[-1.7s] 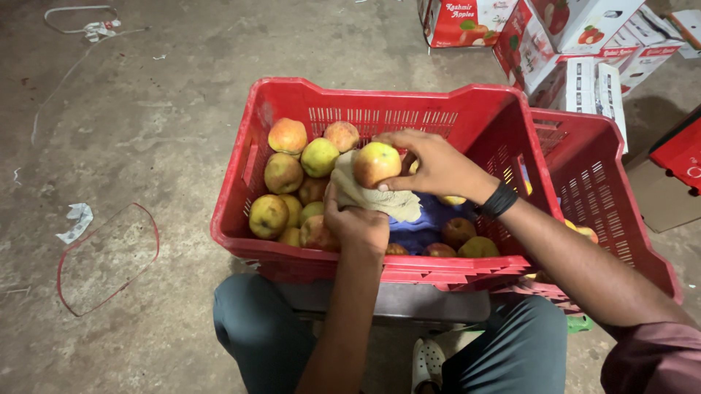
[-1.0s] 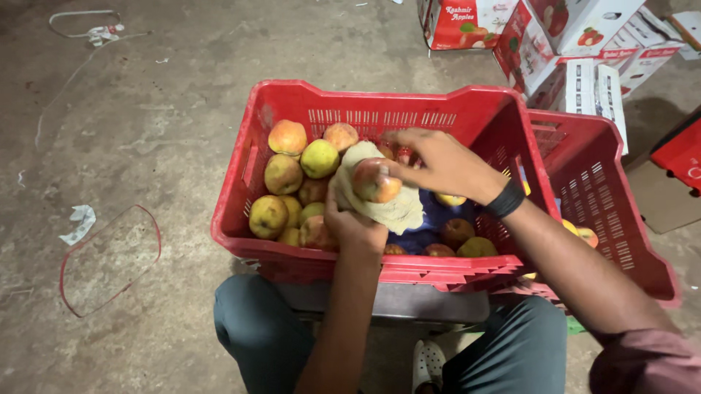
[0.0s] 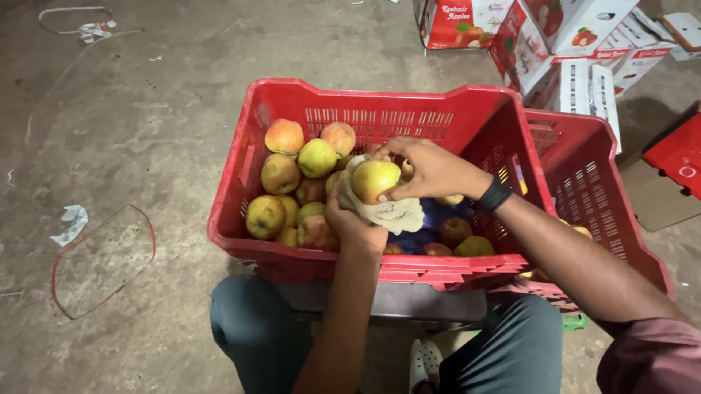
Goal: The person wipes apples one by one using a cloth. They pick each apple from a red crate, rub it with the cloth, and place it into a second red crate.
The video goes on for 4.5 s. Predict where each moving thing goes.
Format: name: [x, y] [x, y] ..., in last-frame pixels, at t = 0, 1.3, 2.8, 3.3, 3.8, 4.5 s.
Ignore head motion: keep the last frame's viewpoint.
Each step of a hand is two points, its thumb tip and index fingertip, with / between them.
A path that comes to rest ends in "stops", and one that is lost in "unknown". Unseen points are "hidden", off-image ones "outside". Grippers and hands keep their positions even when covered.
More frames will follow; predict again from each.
beige wiping cloth: [383, 206] [390, 208] [366, 193] [377, 195] [383, 207] [380, 204]
yellow-orange apple: [450, 197] [450, 197] [450, 197] [418, 202] [347, 184] [363, 185]
left hand: [336, 180]/[359, 158] [342, 178]/[367, 151] [349, 177]/[364, 167] [360, 179]/[379, 172] [347, 179]/[377, 155] [343, 187]/[363, 165]
right hand: [384, 196]/[376, 160] [388, 205]/[367, 156] [428, 188]/[421, 173] [437, 203]/[418, 186] [402, 175]/[374, 145] [379, 162]/[389, 160]

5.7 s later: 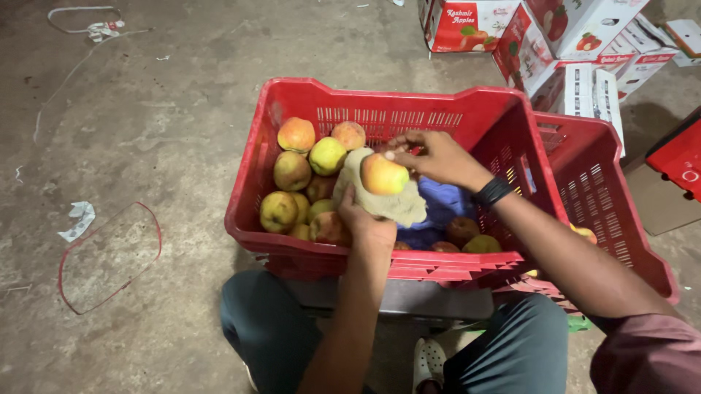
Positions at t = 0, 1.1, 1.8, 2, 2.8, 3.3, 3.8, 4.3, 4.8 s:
beige wiping cloth: [383, 199] [371, 173] [372, 171] [392, 204] [382, 204] [384, 198] [371, 163] [357, 166] [379, 193]
yellow-orange apple: [384, 174] [383, 197] [387, 197] [385, 185] [383, 176] [379, 168] [381, 193] [375, 193] [381, 163]
left hand: [348, 185]/[366, 164] [342, 184]/[365, 161] [340, 180]/[365, 155] [340, 183]/[367, 159] [337, 181]/[363, 155] [336, 183]/[358, 157] [335, 182]/[367, 154] [327, 187]/[364, 159] [332, 184]/[352, 159]
right hand: [393, 165]/[386, 149] [389, 201]/[380, 180] [390, 201]/[377, 188] [385, 187]/[371, 158] [385, 203]/[368, 154] [383, 172]/[384, 137] [389, 194]/[371, 171] [380, 209]/[366, 172] [390, 165]/[385, 139]

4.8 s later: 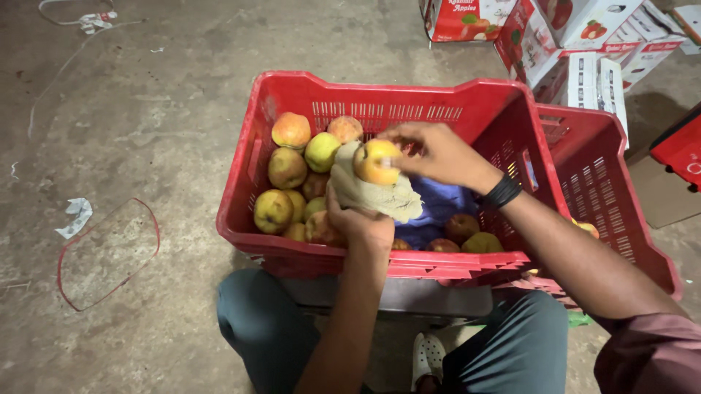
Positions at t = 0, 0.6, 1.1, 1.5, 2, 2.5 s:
beige wiping cloth: [377, 192] [377, 199] [363, 162] [377, 192] [377, 192] [368, 158]
yellow-orange apple: [378, 162] [369, 182] [384, 192] [385, 164] [379, 170] [374, 183]
right hand: [387, 165]/[382, 137] [381, 165]/[371, 156] [390, 204]/[371, 182] [388, 189]/[373, 146] [383, 160]/[377, 134] [382, 165]/[376, 161]

